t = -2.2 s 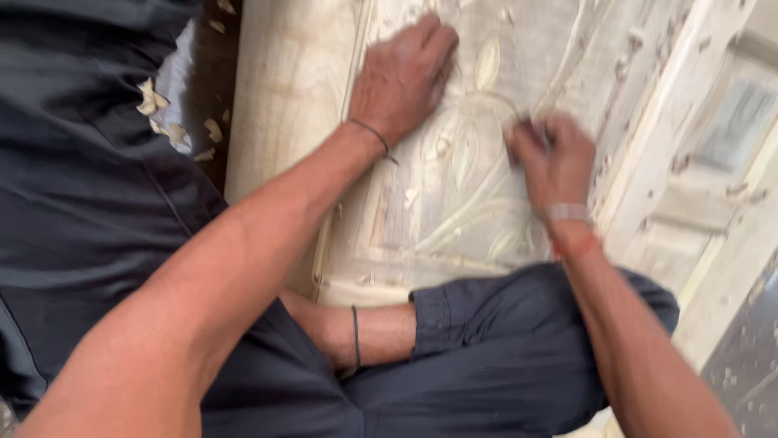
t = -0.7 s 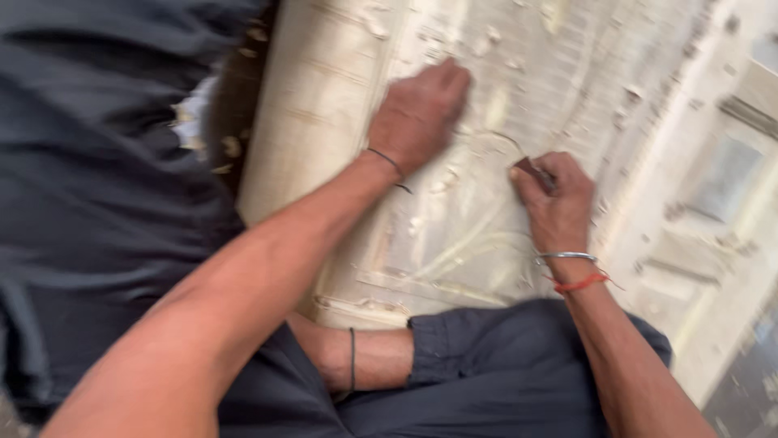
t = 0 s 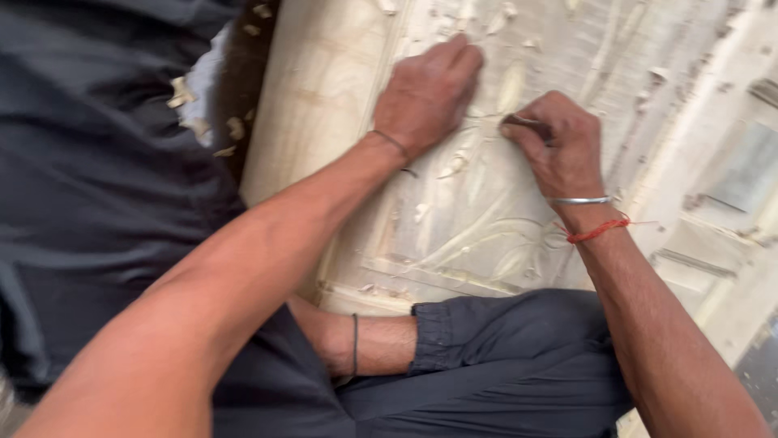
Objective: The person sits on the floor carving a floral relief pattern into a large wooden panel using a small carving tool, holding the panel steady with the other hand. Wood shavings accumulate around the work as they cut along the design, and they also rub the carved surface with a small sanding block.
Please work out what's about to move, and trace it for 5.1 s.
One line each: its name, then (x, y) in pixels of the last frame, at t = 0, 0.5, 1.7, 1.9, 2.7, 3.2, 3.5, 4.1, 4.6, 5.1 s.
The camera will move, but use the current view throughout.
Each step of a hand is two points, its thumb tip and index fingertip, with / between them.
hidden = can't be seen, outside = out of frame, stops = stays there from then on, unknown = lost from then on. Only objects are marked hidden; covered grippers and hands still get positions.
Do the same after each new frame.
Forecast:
small folded piece of dark red sandpaper: (525, 123) (529, 130) (515, 128) (514, 126) (510, 125) (518, 125) (512, 127) (553, 144) (531, 165) (534, 143)
right hand: (514, 133)/(531, 133) (509, 130)/(525, 129) (508, 133)/(515, 129) (507, 130)/(509, 125) (500, 128)/(503, 125) (516, 129)/(508, 126) (511, 128)/(507, 121) (542, 144)/(548, 139) (533, 166)/(536, 152) (538, 157)/(538, 137)

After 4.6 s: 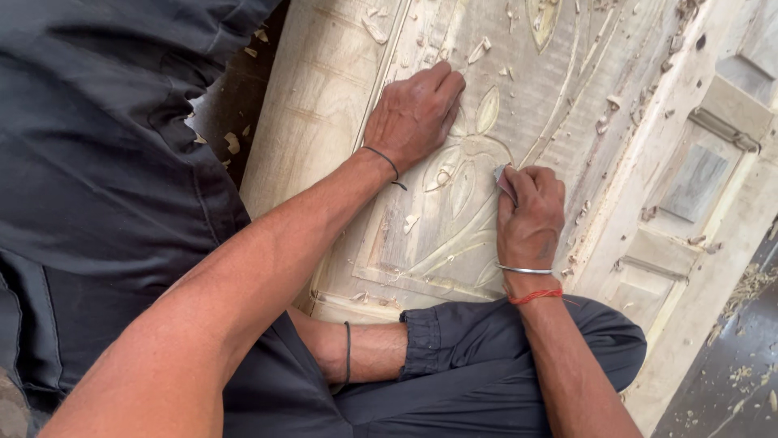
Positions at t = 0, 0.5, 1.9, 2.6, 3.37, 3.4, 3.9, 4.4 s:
small folded piece of dark red sandpaper: (504, 183) (506, 163) (514, 168) (515, 169) (482, 150) (495, 146) stops
right hand: (506, 184)/(509, 171) (510, 175)/(510, 158) (511, 171)/(513, 159) (515, 175)/(514, 166) (481, 153)/(479, 140) (485, 153)/(482, 139) (487, 147)/(482, 137) (497, 154)/(481, 135)

